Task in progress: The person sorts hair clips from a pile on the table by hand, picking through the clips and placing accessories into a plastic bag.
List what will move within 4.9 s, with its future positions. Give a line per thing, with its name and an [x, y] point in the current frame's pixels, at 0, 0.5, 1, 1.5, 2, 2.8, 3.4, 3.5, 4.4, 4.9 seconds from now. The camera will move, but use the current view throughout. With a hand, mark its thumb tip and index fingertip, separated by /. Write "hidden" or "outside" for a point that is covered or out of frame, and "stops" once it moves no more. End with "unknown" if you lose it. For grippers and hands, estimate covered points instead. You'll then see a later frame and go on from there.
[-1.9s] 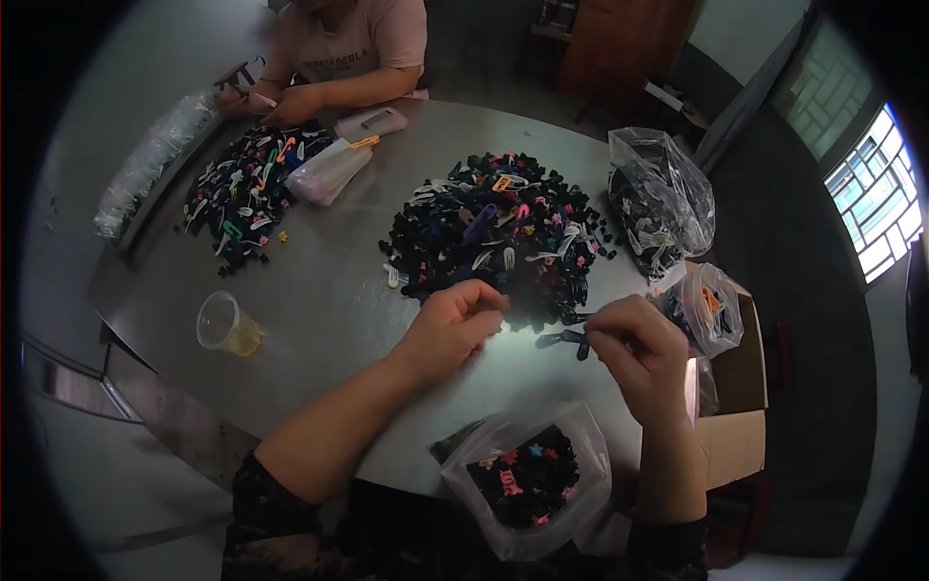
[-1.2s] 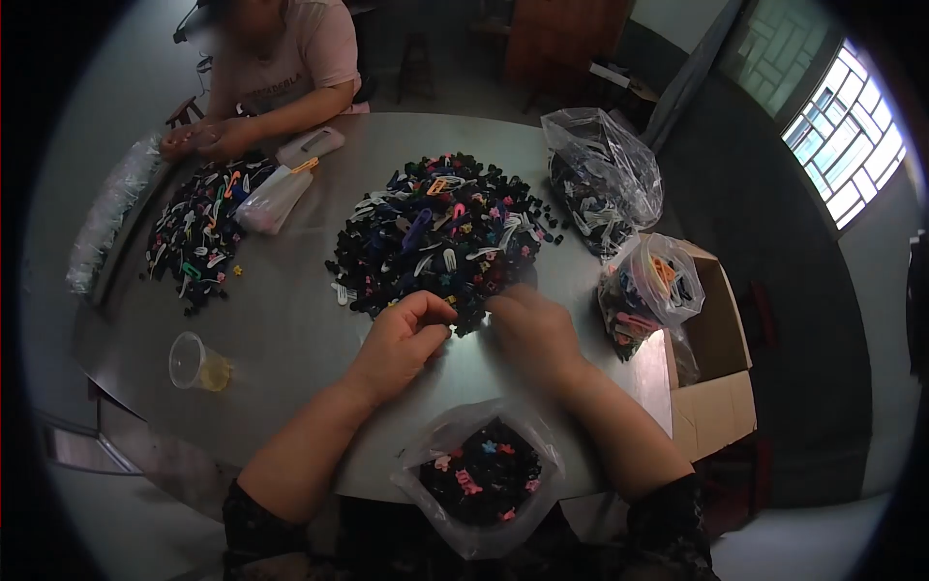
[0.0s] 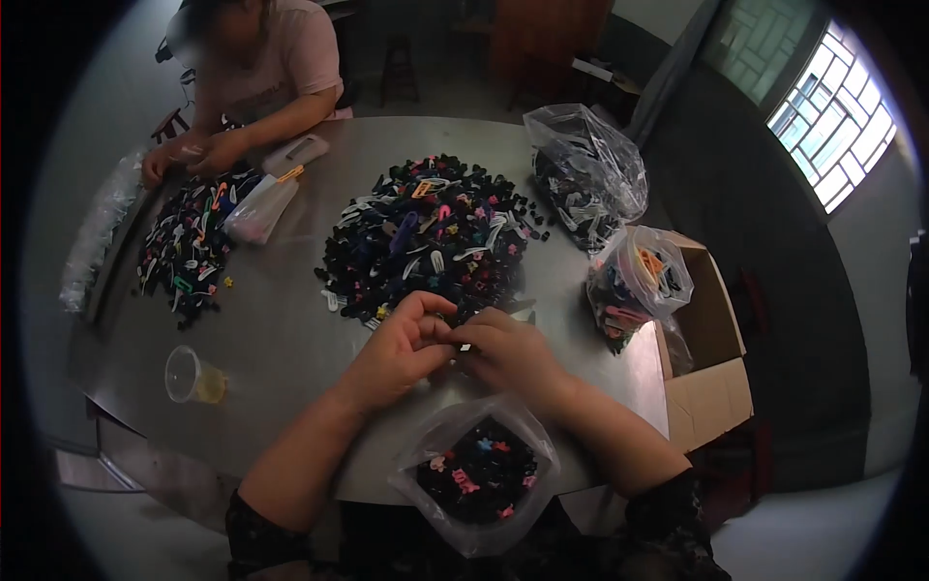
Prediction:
dark blue snap clip: hidden hidden hidden hidden [487, 333] [505, 318] [508, 310] [508, 308] hidden hidden
thin black hair clip: hidden hidden hidden hidden hidden hidden [427, 326] [429, 327] [456, 334] [451, 329]
left hand: [451, 352]/[453, 311] [442, 320]/[443, 316] [448, 318]/[444, 309] [452, 328]/[453, 303] [431, 335]/[437, 324] [438, 343]/[437, 328] [435, 334]/[432, 323] [440, 336]/[436, 321] [444, 331]/[444, 324] [438, 329]/[437, 320]
right hand: [466, 359]/[451, 334] [566, 375]/[548, 340] [460, 359]/[459, 335] [456, 350]/[461, 338] [521, 471]/[506, 444] [531, 323]/[530, 303] [517, 311]/[521, 304] [515, 309]/[516, 302] [703, 255]/[705, 260] [521, 334]/[523, 316]

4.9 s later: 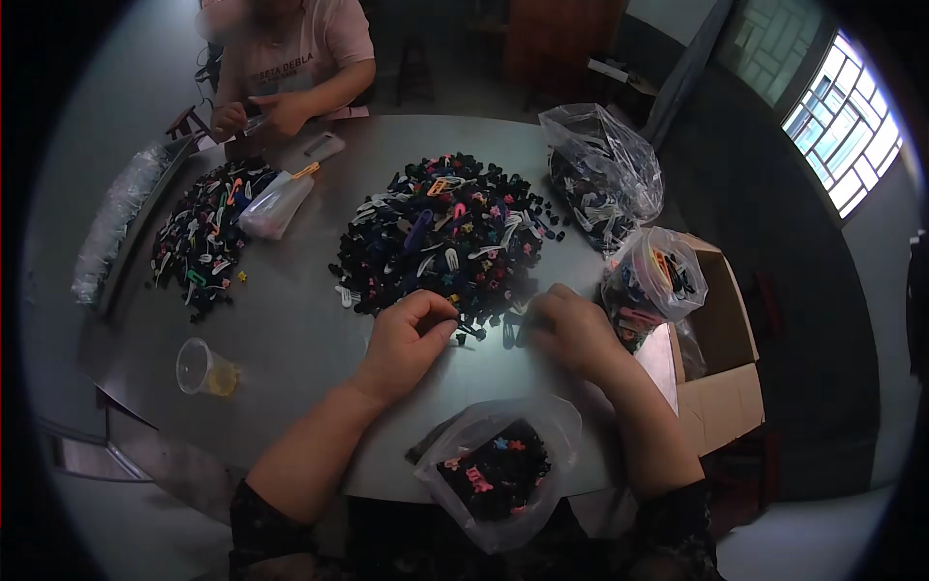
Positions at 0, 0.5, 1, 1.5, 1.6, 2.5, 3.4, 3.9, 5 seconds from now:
black snap clip: [509, 331] [585, 266] hidden hidden hidden hidden hidden hidden hidden
right hand: [534, 334]/[537, 315] [608, 277]/[613, 274] [621, 287]/[626, 284] [529, 323]/[533, 317] [529, 320]/[535, 320] unknown

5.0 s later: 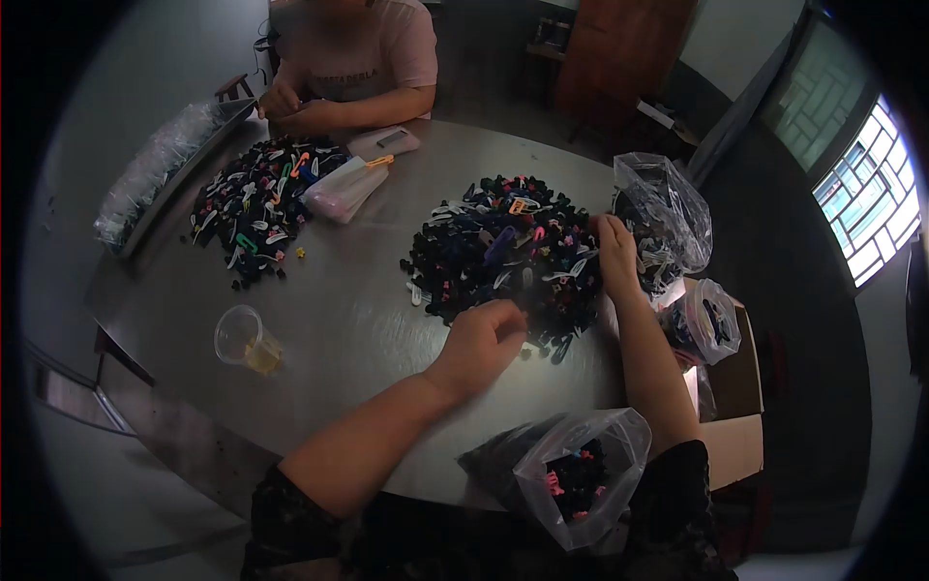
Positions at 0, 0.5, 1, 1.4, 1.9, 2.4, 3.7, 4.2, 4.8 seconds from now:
left hand: [520, 335]/[517, 329] [521, 336]/[518, 331] [514, 336]/[518, 325] [536, 356]/[545, 303] [523, 363]/[533, 298] [510, 353]/[537, 292] [528, 341]/[535, 288] [484, 364]/[472, 345] [472, 370]/[472, 365]
right hand: [599, 220]/[589, 218] [574, 231]/[581, 230] [561, 265]/[564, 260] [554, 338]/[567, 285] [539, 344]/[550, 292] [585, 339]/[594, 295] [575, 418]/[564, 410] [566, 409]/[555, 400] [587, 381]/[589, 365]

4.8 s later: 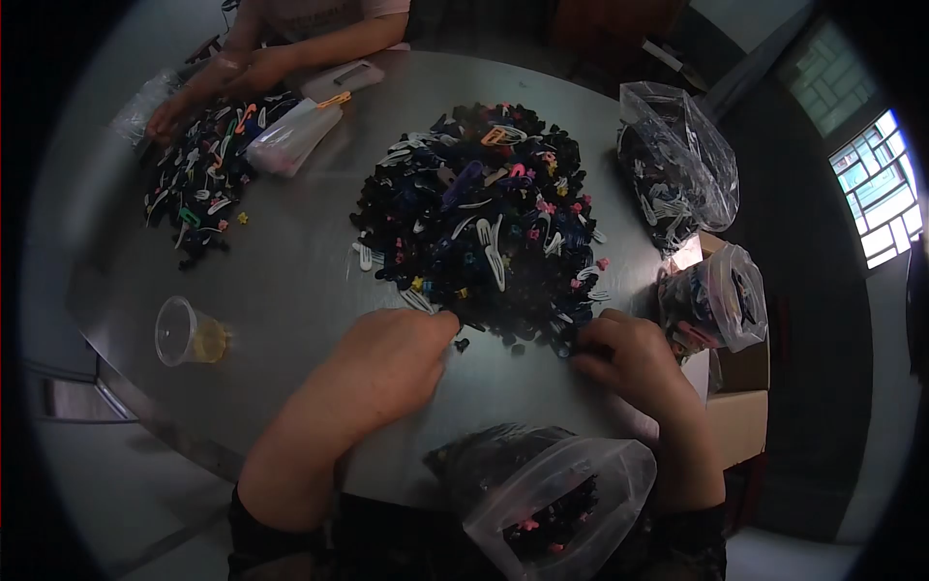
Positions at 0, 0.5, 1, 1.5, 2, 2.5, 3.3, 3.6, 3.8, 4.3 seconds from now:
clear plastic bag of small claw clips: [549, 500] [549, 500] [549, 500] [549, 500] [538, 509] [539, 520] stops
left hand: [433, 354]/[433, 348] [478, 353]/[466, 335] [498, 353]/[504, 348] [504, 369]/[511, 364] [511, 363]/[526, 346] [490, 327]/[498, 318] [509, 358]/[510, 351] [495, 342]/[498, 337] [489, 317]/[494, 317] [459, 390]/[446, 371]
right hand: [581, 363]/[584, 344] [682, 443]/[691, 424] [619, 324]/[621, 310] [664, 347]/[667, 341] [602, 483]/[609, 436] [611, 507]/[608, 482] [597, 310]/[596, 294] [616, 291]/[619, 275] [607, 300]/[604, 285] [644, 459]/[657, 423]

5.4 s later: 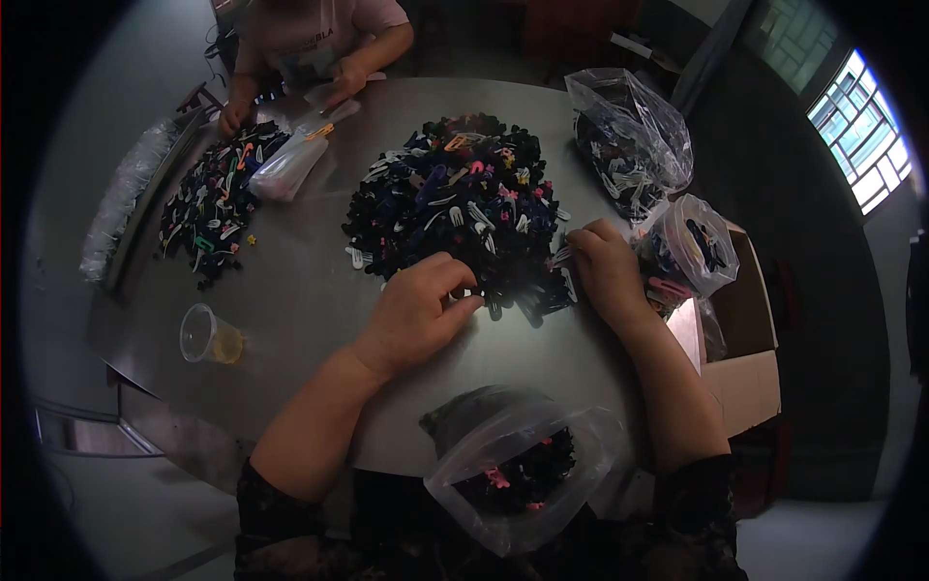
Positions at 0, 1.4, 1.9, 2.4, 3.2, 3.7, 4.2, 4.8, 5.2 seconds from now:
large pile of mixed hair clips: [454, 212] [454, 212] [454, 212] [454, 212] [471, 199] [473, 196] [476, 195] [482, 207] [511, 211]
left hand: [473, 305]/[466, 291] [381, 257]/[368, 265] [432, 288]/[430, 275] [425, 280]/[420, 266] [528, 347]/[556, 309] [512, 280]/[531, 235] [561, 281]/[572, 232] [538, 297]/[542, 243] [527, 243]/[530, 201]
right hand: [577, 249]/[573, 233] [613, 443]/[625, 419] [556, 290]/[555, 279] [563, 277]/[563, 266] [574, 252]/[574, 243] [575, 250]/[577, 242] [593, 237]/[598, 216] [574, 246]/[573, 233] [583, 238]/[579, 229]

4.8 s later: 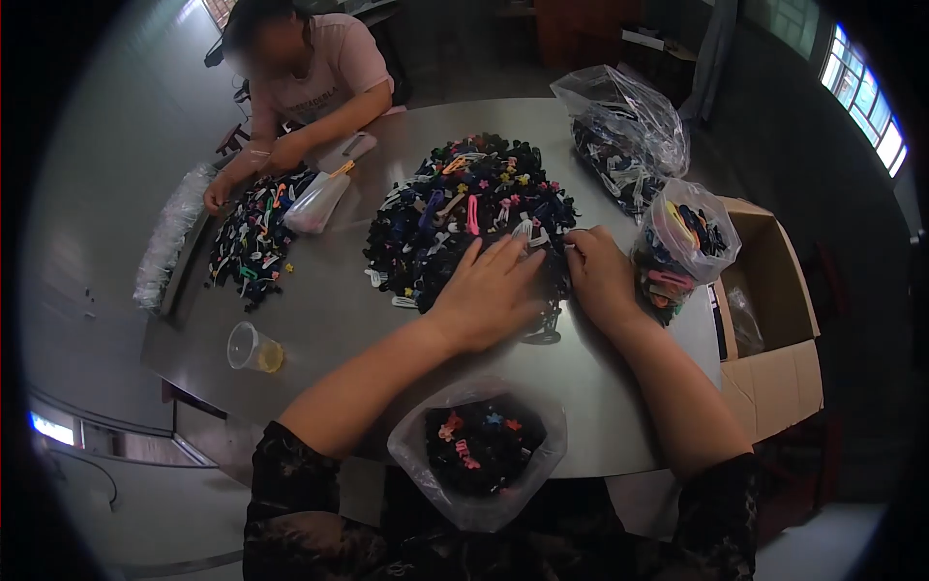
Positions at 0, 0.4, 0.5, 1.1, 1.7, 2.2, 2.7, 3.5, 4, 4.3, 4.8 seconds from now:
left hand: [534, 300]/[536, 249] [509, 251]/[508, 211] [498, 275]/[505, 255] [537, 308]/[545, 303] [454, 471]/[460, 446] [524, 311]/[536, 299] [478, 299]/[465, 275] [517, 305]/[521, 294] [491, 308]/[473, 287] [467, 502]/[461, 462] [520, 314]/[532, 311]

